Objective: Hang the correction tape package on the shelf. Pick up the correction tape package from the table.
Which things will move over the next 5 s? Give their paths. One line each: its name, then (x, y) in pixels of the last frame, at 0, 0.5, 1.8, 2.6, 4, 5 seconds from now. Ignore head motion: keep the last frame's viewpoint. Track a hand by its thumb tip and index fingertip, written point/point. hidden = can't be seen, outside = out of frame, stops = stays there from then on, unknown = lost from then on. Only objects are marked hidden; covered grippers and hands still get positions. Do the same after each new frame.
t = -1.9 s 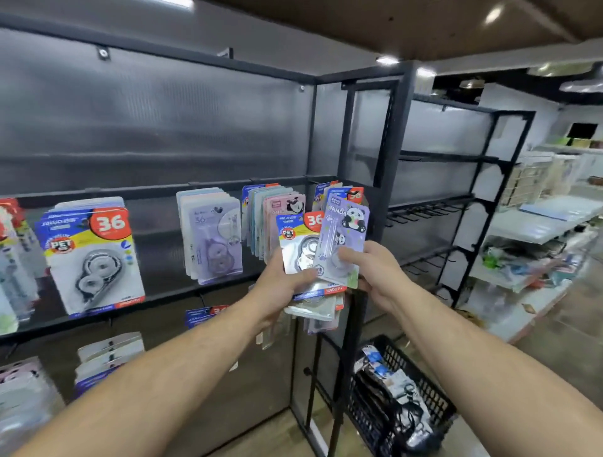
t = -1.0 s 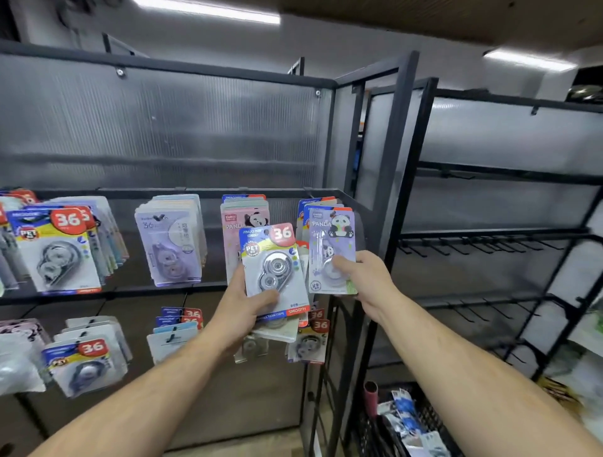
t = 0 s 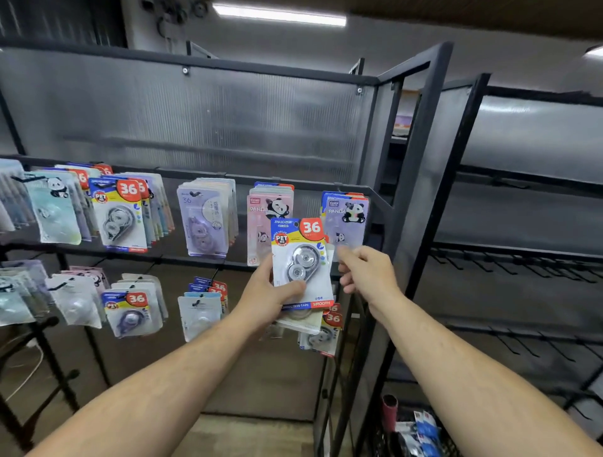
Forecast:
silver 36 correction tape package: (302, 263) (332, 260) (344, 227) (344, 227) hidden hidden
beige correction tape package: (301, 319) (309, 306) (300, 266) (343, 244) hidden hidden
blue 36 correction tape package: hidden (295, 243) (277, 242) (283, 251) (341, 244) (340, 231)
left hand: (306, 289)/(298, 259) (312, 287)/(306, 259) (295, 275)/(287, 255) (274, 258)/(268, 247) (316, 278)/(315, 253) (282, 306)/(277, 277)
right hand: (338, 248)/(339, 265) (332, 260)/(345, 259) (329, 255)/(328, 275) (363, 241)/(359, 242) (348, 239)/(351, 243) (298, 293)/(300, 270)

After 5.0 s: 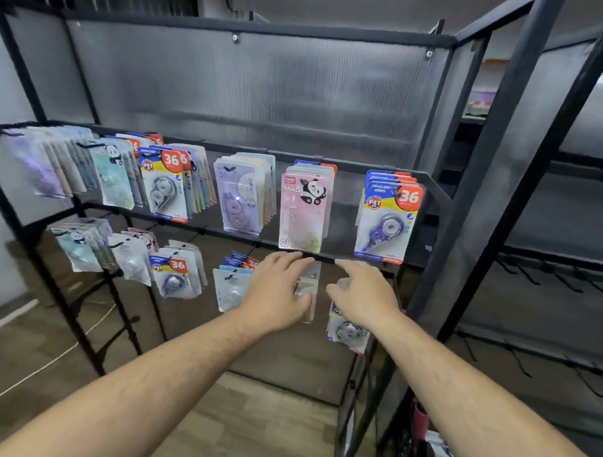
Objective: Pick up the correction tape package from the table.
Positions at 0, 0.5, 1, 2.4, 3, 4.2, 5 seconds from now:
left hand: (310, 295)/(310, 263) (129, 318)/(128, 287) outside outside outside outside outside
right hand: (330, 284)/(336, 258) (153, 311)/(160, 282) outside outside outside outside outside

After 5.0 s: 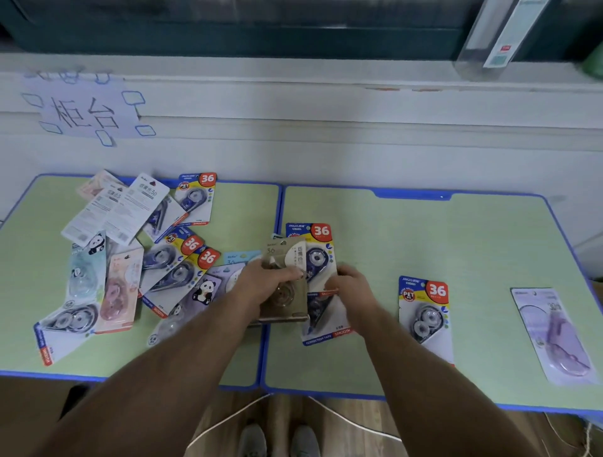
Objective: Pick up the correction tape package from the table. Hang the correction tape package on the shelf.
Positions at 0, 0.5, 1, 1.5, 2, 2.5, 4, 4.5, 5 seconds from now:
beige correction tape package: (284, 281) (276, 242) (288, 222) (397, 452) hidden hidden hidden hidden hidden
teal panda correction tape package: hidden (305, 199) (356, 182) (540, 392) hidden hidden hidden hidden hidden
blue 36 correction tape package: (315, 254) (362, 190) (332, 286) hidden hidden hidden hidden hidden hidden
blue 36 correction tape package: (325, 316) (351, 256) (301, 284) outside hidden hidden hidden hidden hidden
left hand: (306, 272)/(293, 269) (297, 234)/(293, 227) (321, 215)/(322, 199) (472, 443)/(477, 394) unknown
right hand: (330, 291)/(320, 280) (357, 225)/(356, 220) (329, 260)/(317, 222) outside unknown

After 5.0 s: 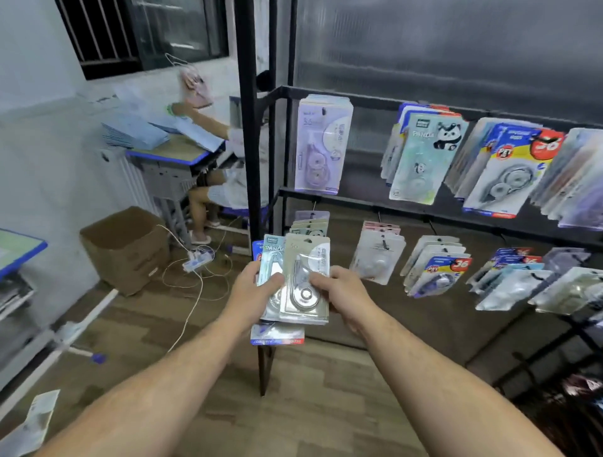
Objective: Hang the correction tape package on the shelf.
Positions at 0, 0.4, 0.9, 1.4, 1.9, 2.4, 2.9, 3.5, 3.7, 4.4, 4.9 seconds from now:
beige correction tape package: (305, 280) (296, 270) (304, 256) (302, 247) (302, 247) (302, 247) (302, 247) hidden hidden hidden hidden
teal panda correction tape package: (271, 273) (263, 290) (265, 298) (279, 294) (288, 293) (300, 267) (305, 262) (310, 221) stops
blue 36 correction tape package: (257, 253) (241, 267) (244, 273) (257, 269) (268, 268) (270, 297) (255, 293) (265, 290) (277, 293) (296, 276) (303, 267)
blue 36 correction tape package: (278, 333) (259, 342) (260, 351) (272, 344) (277, 343) (267, 341) (248, 344) (257, 341) (267, 345) (264, 312) (250, 297)
left hand: (284, 276)/(281, 266) (261, 291)/(261, 284) (261, 296)/(261, 290) (275, 290)/(274, 285) (284, 289)/(282, 283) (267, 295)/(272, 285) (251, 291)/(252, 286) (265, 291)/(261, 283) (276, 294)/(274, 285) (258, 288)/(264, 273) (238, 275)/(239, 273)
right hand: (309, 279)/(310, 280) (307, 271)/(310, 274) (307, 259)/(318, 275) (304, 275)/(312, 286) (301, 285)/(311, 291) (316, 260)/(320, 266) (319, 260)/(323, 264) (314, 263)/(326, 275) (302, 293)/(311, 300) (306, 282)/(314, 277) (311, 274)/(321, 272)

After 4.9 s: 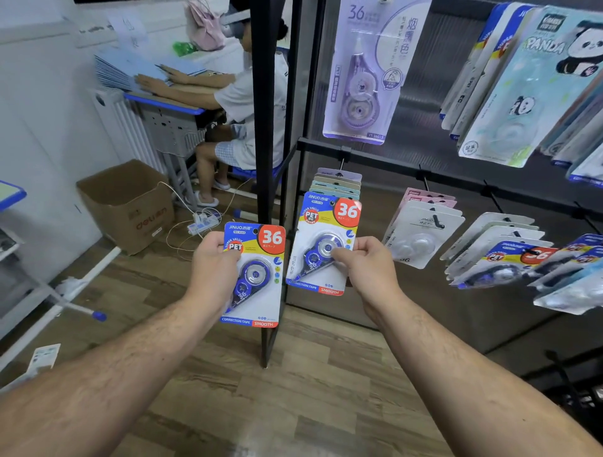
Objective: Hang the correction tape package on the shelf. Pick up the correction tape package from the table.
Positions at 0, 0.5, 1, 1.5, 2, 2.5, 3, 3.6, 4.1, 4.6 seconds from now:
blue 36 correction tape package: (324, 244) (330, 190) (330, 190) (330, 190) (330, 190) (330, 190) hidden hidden hidden hidden
blue 36 correction tape package: (253, 275) (273, 276) (320, 260) (323, 242) (330, 225) (330, 225) (330, 225) hidden hidden hidden
left hand: (237, 247)/(238, 245) (258, 250)/(260, 245) (304, 234)/(306, 228) (311, 212)/(305, 213) (304, 248)/(296, 237) (244, 344)/(250, 299) outside outside outside outside
right hand: (332, 253)/(346, 251) (343, 243)/(347, 264) (356, 247)/(350, 269) (368, 276)/(366, 263) (354, 280)/(355, 267) (253, 345)/(261, 307) outside outside outside outside

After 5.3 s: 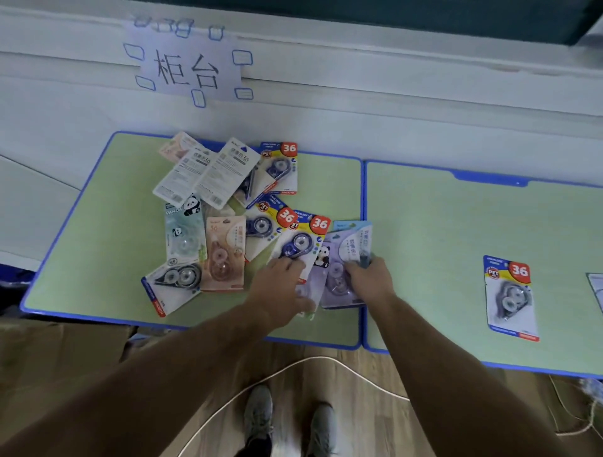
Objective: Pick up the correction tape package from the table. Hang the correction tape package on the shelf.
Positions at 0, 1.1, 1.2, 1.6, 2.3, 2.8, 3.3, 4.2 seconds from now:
blue 36 correction tape package: (301, 243) (314, 252) (317, 254) (354, 253) (465, 212) (600, 363) hidden hidden
stack of pastel correction tape packages: (337, 267) (338, 272) (339, 272) (354, 297) (430, 286) (475, 403) outside hidden
left hand: (317, 304)/(300, 267) (316, 270)/(297, 252) (319, 270)/(298, 254) (354, 281)/(345, 259) (479, 254)/(473, 236) (573, 415)/(583, 370) unknown
right hand: (347, 264)/(352, 262) (334, 267)/(357, 260) (337, 265)/(356, 259) (352, 274)/(358, 260) (456, 249)/(451, 216) outside unknown

